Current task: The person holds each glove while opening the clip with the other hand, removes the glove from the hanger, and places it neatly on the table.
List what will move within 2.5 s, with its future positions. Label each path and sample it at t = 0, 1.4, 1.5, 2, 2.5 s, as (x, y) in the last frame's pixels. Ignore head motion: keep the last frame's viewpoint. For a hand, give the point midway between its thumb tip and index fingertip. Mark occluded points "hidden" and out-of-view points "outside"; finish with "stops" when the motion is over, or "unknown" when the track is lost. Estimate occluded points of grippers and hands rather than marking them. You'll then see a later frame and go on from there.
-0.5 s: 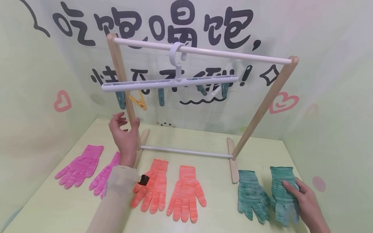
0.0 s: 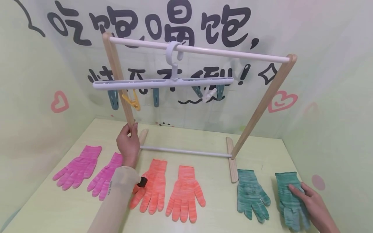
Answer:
right hand: (283, 180) (279, 199) (279, 199) (282, 198) (276, 200)

